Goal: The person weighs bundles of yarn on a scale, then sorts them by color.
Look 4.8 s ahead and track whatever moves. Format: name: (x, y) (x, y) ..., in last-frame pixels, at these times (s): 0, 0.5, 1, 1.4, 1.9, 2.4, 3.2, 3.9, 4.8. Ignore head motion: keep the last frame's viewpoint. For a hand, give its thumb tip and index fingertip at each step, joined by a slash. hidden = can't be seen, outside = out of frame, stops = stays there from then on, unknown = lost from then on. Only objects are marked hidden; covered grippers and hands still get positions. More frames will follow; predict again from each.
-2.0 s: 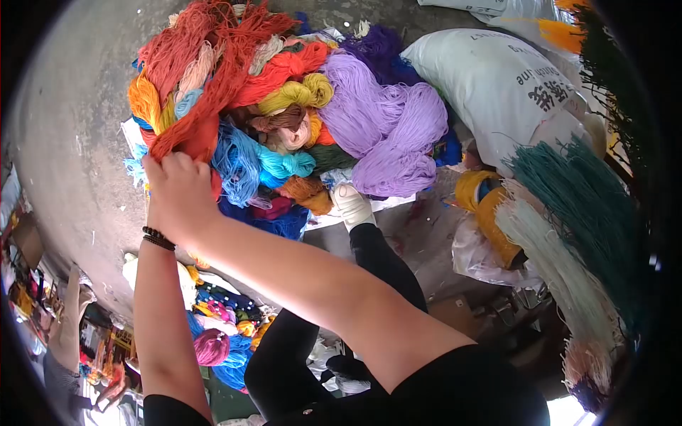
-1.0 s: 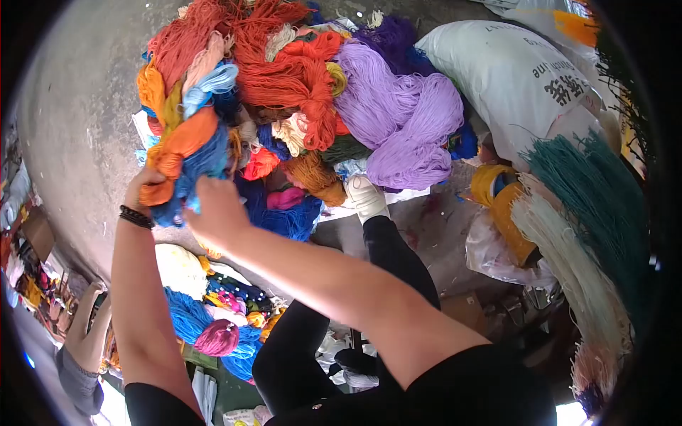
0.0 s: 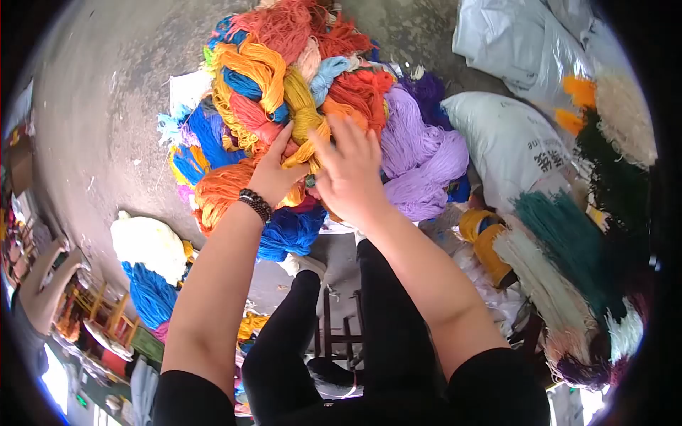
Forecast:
rust-orange yarn hank: (222, 192) (158, 253) (176, 337) (264, 349) (262, 344) (259, 347) outside outside (158, 422)
bunch of multicolored yarn skeins: (293, 106) (300, 105) (248, 94) (272, 103) stops
small coral-pink yarn skein: (254, 117) (254, 117) (254, 117) (257, 127) (306, 84) (294, 129) (269, 117) stops
left hand: (308, 170)/(292, 124) (151, 273)/(135, 236) (172, 394)/(156, 374) (284, 416)/(267, 394) (289, 414)/(274, 393) (287, 411)/(269, 390) outside outside outside
right hand: (325, 171)/(316, 134) (328, 144)/(329, 125) (252, 165)/(229, 140) (251, 134)/(230, 124) (291, 119)/(268, 79) (306, 128)/(259, 121) outside/(141, 424) outside/(145, 419) outside/(154, 420)

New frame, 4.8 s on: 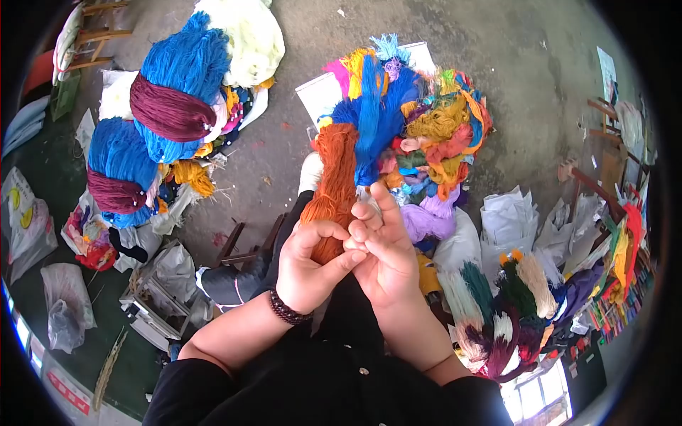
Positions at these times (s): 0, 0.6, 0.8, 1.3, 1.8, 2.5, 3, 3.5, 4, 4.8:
rust-orange yarn hank: (334, 186) (362, 184) (366, 184) (369, 191) (398, 205) (428, 222) (424, 220) (416, 214) (403, 207) (385, 197)
left hand: (361, 257)/(343, 239) (347, 264)/(331, 248) (351, 266)/(334, 250) (353, 259)/(345, 252) (368, 278)/(361, 274) (402, 286)/(403, 278) (400, 284)/(401, 275) (393, 278)/(391, 275) (375, 260)/(373, 261) (362, 270)/(359, 262)
right hand: (372, 234)/(376, 185) (360, 246)/(353, 209) (364, 247)/(358, 212) (407, 245)/(395, 213) (449, 266)/(418, 238) (463, 294)/(446, 265) (463, 298)/(440, 269) (446, 298)/(418, 269) (423, 301)/(393, 268) (410, 291)/(385, 260)

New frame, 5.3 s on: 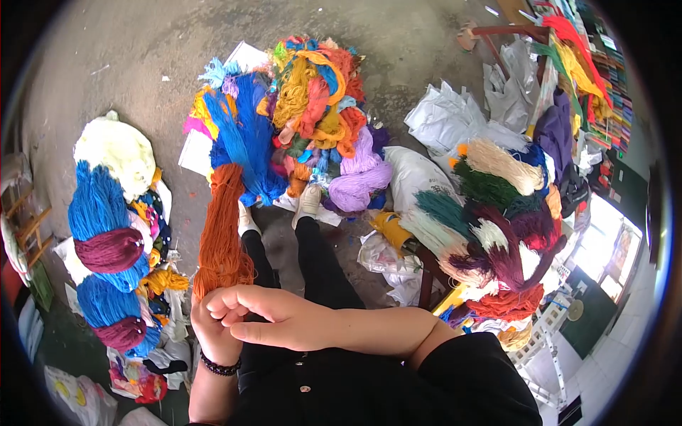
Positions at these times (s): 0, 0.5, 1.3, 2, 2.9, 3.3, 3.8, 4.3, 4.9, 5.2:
rust-orange yarn hank: (222, 234) (269, 295) (477, 371) (460, 315) outside (413, 400) (413, 395) (394, 382) (372, 358) (342, 354)
left hand: (218, 302)/(230, 293) (267, 368)/(270, 360) outside (441, 392)/(437, 381) outside outside (395, 418)/(394, 420) (378, 406)/(379, 402) (364, 422)/(387, 393) (343, 396)/(354, 362)
right hand: (233, 334)/(213, 311) outside/(266, 419) outside (510, 423)/(513, 415) outside outside outside (392, 407)/(390, 398) (344, 367)/(325, 358) (347, 375)/(327, 370)

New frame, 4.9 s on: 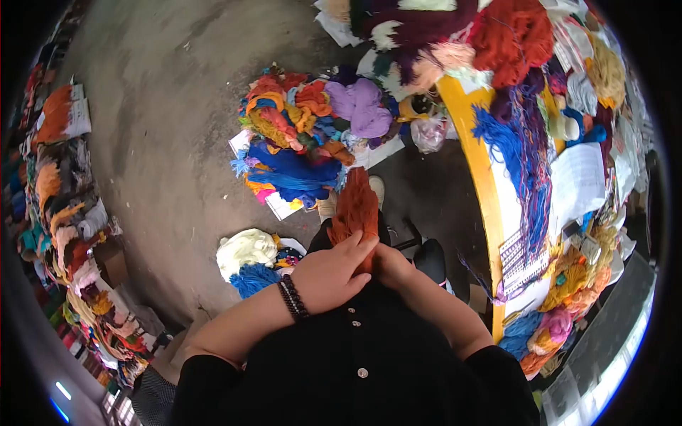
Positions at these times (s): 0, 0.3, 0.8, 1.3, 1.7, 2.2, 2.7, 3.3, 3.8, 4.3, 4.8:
rust-orange yarn hank: (355, 216) (340, 229) (356, 221) (369, 197) (367, 196) (368, 196) (369, 197) (368, 194) (369, 193) (364, 192) (363, 192)
bunch of multicolored yarn skeins: (282, 122) (282, 122) (282, 122) (290, 118) (290, 124) (275, 109) (268, 108) (293, 128) (286, 124) stops
left hand: (365, 279)/(372, 238) (295, 251)/(294, 224) (294, 208)/(287, 187) (314, 132)/(329, 124) (314, 129)/(317, 126) (288, 107)/(288, 104) (280, 105)/(280, 103) (309, 128)/(313, 122) (316, 141)/(321, 135) (326, 118)/(320, 101) (332, 152)/(333, 143)
right hand: (367, 240)/(349, 242) (358, 244)/(343, 249) (371, 230)/(361, 243) (372, 223)/(370, 230) (372, 223)/(369, 228) (372, 221)/(371, 227) (373, 220)/(372, 225) (372, 219)/(370, 224) (373, 217)/(370, 222) (370, 215)/(368, 221) (367, 219)/(366, 220)

